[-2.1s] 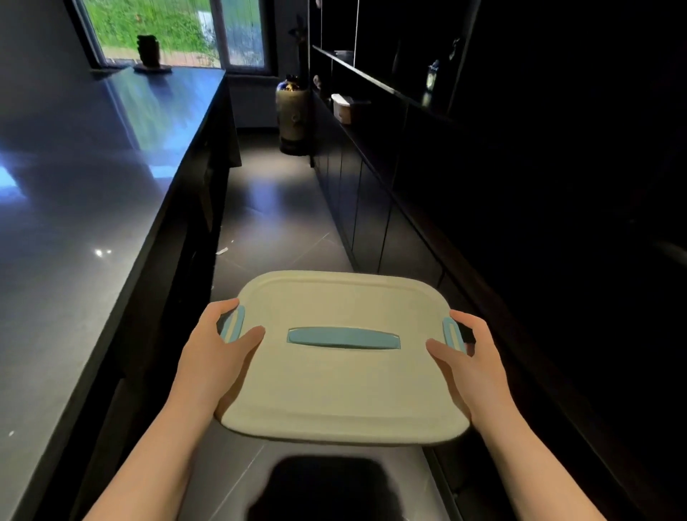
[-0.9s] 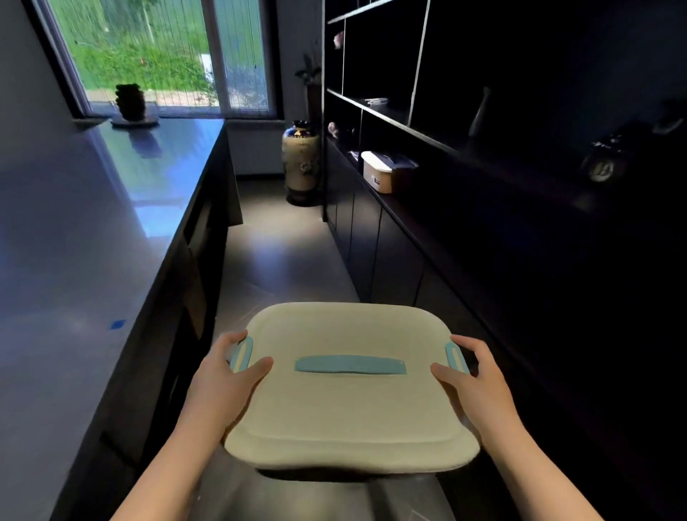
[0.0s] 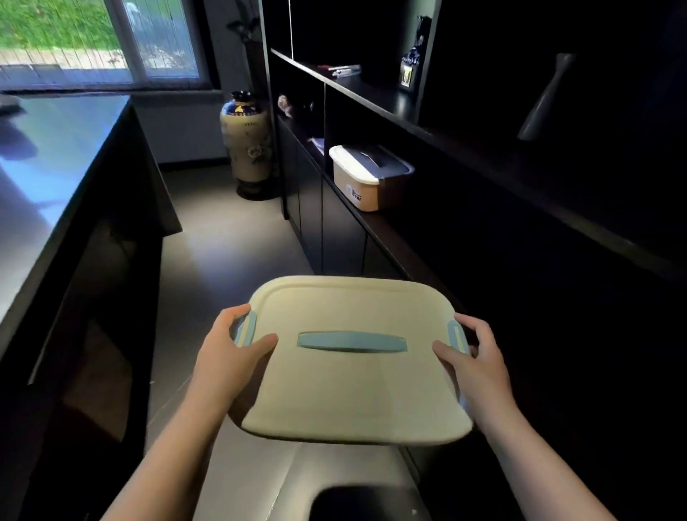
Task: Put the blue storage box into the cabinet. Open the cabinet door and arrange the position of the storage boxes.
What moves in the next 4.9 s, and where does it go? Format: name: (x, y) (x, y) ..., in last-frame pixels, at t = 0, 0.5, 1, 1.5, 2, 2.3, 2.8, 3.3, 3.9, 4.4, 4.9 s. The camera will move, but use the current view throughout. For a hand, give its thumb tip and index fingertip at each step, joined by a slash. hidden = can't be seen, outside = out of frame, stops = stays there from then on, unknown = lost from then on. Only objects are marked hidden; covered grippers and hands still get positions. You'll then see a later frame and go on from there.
blue storage box with cream lid: (352, 358) (353, 269) (404, 251) (417, 228) (426, 219) stops
dark cabinet door: (384, 266) (384, 266) (384, 266) (384, 266) (384, 266) (384, 266) (407, 362) (391, 349) (360, 360) (353, 385) (345, 268)
left hand: (275, 335)/(249, 307) (309, 235)/(300, 216) (373, 212)/(373, 198) (391, 191)/(390, 186) (385, 198)/(396, 200) (352, 216)/(368, 203) (355, 240)/(369, 237) (333, 248)/(332, 254) (271, 332)/(291, 334) (258, 388)/(292, 395) (319, 275)/(339, 272)
right hand: (431, 349)/(449, 319) (406, 268)/(424, 252) (446, 255)/(464, 243) (436, 227)/(447, 219) (403, 211)/(414, 217) (358, 236)/(368, 222) (352, 252)/(376, 238) (318, 264)/(338, 253) (281, 339)/(294, 339) (285, 440)/(294, 428) (329, 286)/(341, 275)

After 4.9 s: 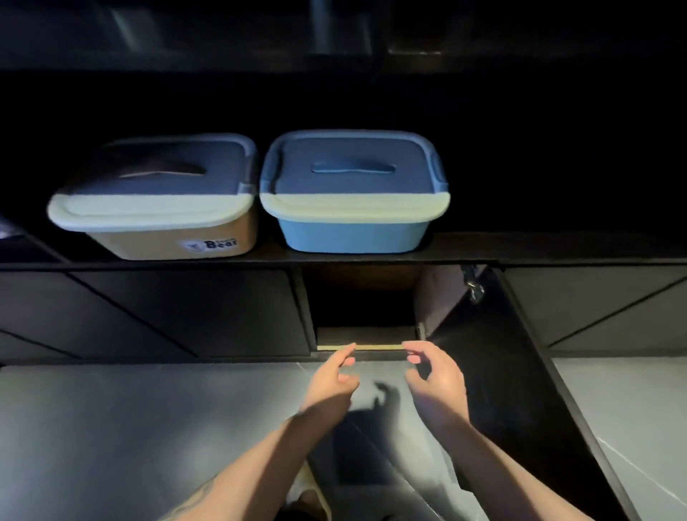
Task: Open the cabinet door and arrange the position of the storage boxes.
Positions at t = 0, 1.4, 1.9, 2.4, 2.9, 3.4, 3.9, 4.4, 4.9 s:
orange storage box with cream lid: (159, 197) (159, 197) (159, 197) (159, 197) (159, 197) (173, 196) (171, 211) (172, 228) (158, 298)
dark cabinet door: (209, 314) (166, 344) (58, 423) outside outside stops
left hand: (350, 382)/(355, 346) (211, 402)/(203, 390) outside outside (97, 283)/(91, 262) (80, 212)/(48, 198) (64, 207)/(43, 192) (73, 226)/(70, 212) (69, 315)/(33, 274)
right hand: (409, 377)/(399, 349) (232, 405)/(240, 415) outside/(6, 499) (27, 515)/(19, 471) (220, 244)/(238, 226) (223, 210)/(239, 209) (212, 228)/(229, 240) (217, 233)/(222, 220) (214, 302)/(224, 275)

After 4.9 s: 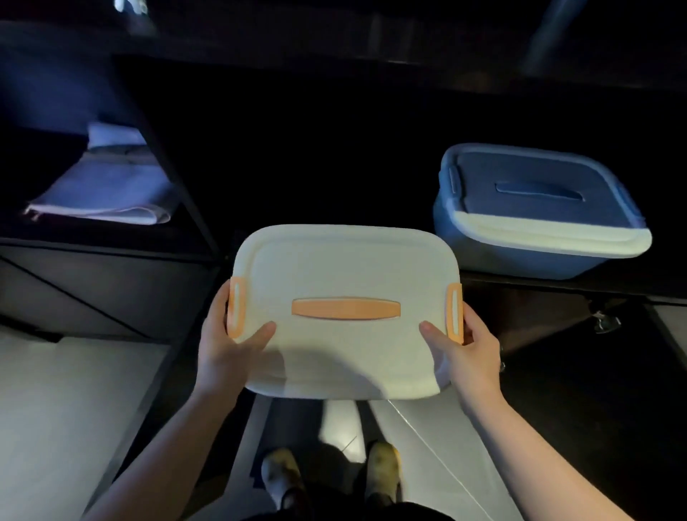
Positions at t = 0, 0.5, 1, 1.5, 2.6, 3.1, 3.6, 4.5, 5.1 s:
blue storage box with cream lid: (539, 211) (539, 211) (539, 211) (539, 211) (539, 211) (539, 211) (539, 211) (537, 209) (570, 329)
orange storage box with cream lid: (346, 312) (355, 400) (346, 395) (347, 333) (340, 311) (336, 315) stops
left hand: (273, 325)/(241, 279) (296, 424)/(261, 394) (305, 411)/(285, 384) (311, 354)/(293, 327) (324, 337)/(328, 325) (316, 350)/(320, 341) (401, 303)/(405, 285) (475, 209)/(447, 178) (493, 335)/(457, 274)
right hand: (423, 325)/(442, 300) (414, 388)/(421, 374) (384, 397)/(391, 379) (380, 350)/(386, 340) (348, 339)/(345, 323) (348, 353)/(350, 339) (452, 315)/(455, 292) (577, 219)/(605, 193) (598, 357)/(657, 315)

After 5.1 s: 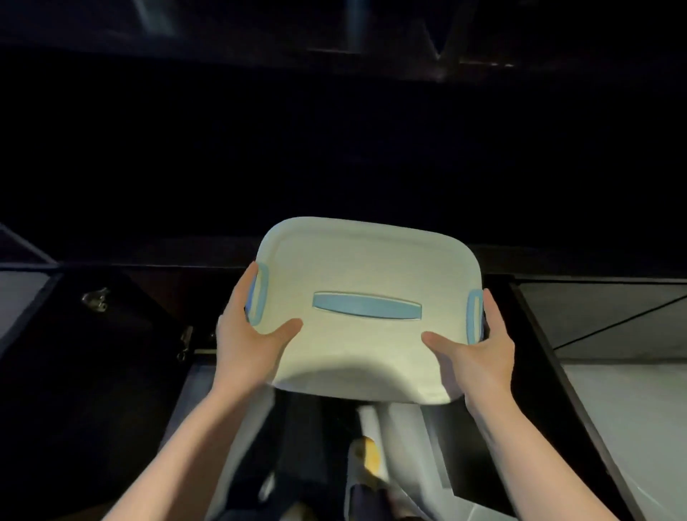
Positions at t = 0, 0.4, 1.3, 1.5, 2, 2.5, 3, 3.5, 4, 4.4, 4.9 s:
blue storage box with cream lid: (367, 309) (355, 371) (363, 342) (364, 335) (357, 327) (360, 320) stops
dark cabinet door: (86, 397) (86, 397) (86, 397) (86, 397) (86, 397) (86, 397) (86, 397) (66, 420) (102, 405) (157, 354) (216, 331)
left hand: (300, 322)/(257, 261) (300, 383)/(270, 336) (327, 359)/(310, 334) (331, 348)/(315, 328) (345, 347)/(342, 332) (337, 361)/(330, 347) (195, 422)/(188, 405) outside outside (160, 512)/(150, 473) (280, 383)/(263, 334)
right hand: (422, 336)/(481, 290) (401, 374)/(439, 335) (384, 347)/(404, 329) (385, 340)/(404, 326) (358, 349)/(360, 334) (357, 351)/(357, 341) (255, 398)/(251, 378) outside outside (145, 487)/(136, 437) (273, 339)/(267, 322)

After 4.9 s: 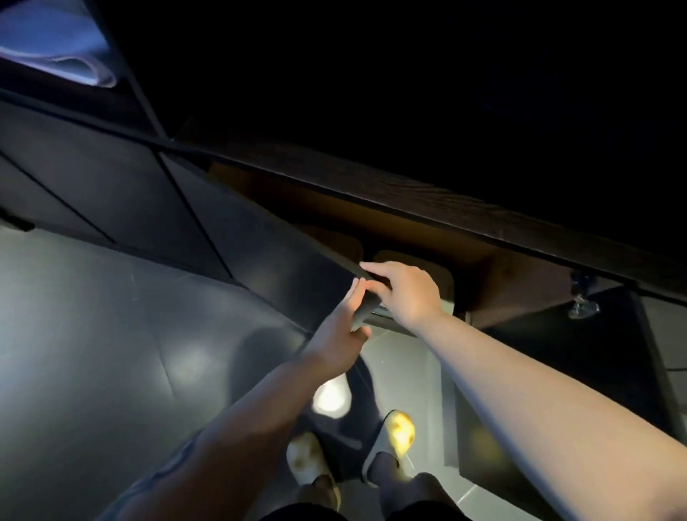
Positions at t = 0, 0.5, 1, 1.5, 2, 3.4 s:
dark cabinet door: (574, 360) (574, 360) (527, 386) (497, 374) (489, 330) (471, 307)
left hand: (370, 326)/(363, 272) (466, 410)/(471, 362) outside outside (457, 424)/(453, 376) (402, 259)/(416, 233)
right hand: (367, 280)/(361, 261) (523, 381)/(529, 353) outside outside (462, 432)/(476, 378) (434, 289)/(440, 233)

